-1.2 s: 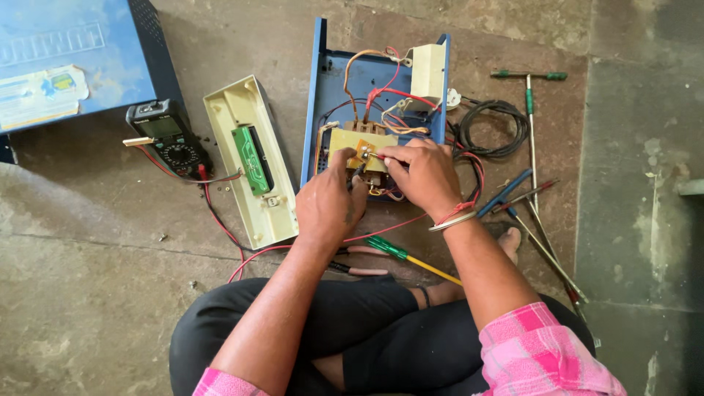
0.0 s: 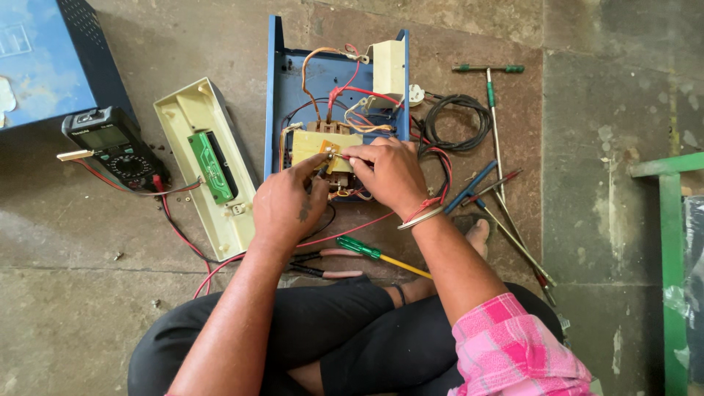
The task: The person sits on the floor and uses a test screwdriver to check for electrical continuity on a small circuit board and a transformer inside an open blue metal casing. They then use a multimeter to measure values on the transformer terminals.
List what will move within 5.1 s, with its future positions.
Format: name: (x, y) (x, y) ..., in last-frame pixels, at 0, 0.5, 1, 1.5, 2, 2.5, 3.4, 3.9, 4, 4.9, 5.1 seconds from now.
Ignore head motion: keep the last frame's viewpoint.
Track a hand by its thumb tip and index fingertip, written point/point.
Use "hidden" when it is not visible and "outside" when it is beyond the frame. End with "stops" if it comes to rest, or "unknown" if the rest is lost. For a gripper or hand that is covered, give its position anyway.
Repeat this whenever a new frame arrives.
left hand: (321, 182)/(324, 154) (322, 183)/(323, 153) (319, 184)/(323, 155) (319, 185)/(323, 155) (321, 185)/(324, 155) (318, 183)/(324, 156) (308, 186)/(323, 156) (311, 184)/(311, 161) (315, 184)/(312, 170) (327, 188)/(322, 173) (320, 182)/(318, 158)
right hand: (353, 159)/(346, 155) (353, 160)/(347, 155) (353, 160)/(346, 155) (353, 160)/(347, 156) (352, 163)/(340, 153) (352, 164)/(342, 155) (343, 172)/(319, 141) (341, 172)/(325, 147) (339, 172)/(324, 147) (344, 168)/(339, 144) (344, 170)/(342, 147)

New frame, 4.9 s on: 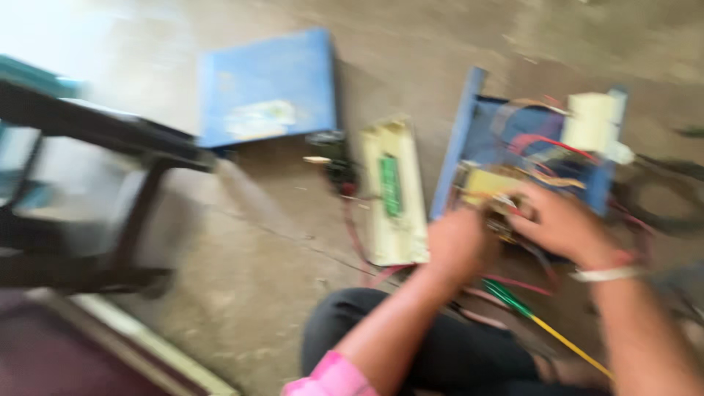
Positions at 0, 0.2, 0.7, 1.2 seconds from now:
left hand: (485, 235)/(482, 220) (480, 228)/(483, 205) (474, 227)/(483, 206) (475, 225)/(485, 205)

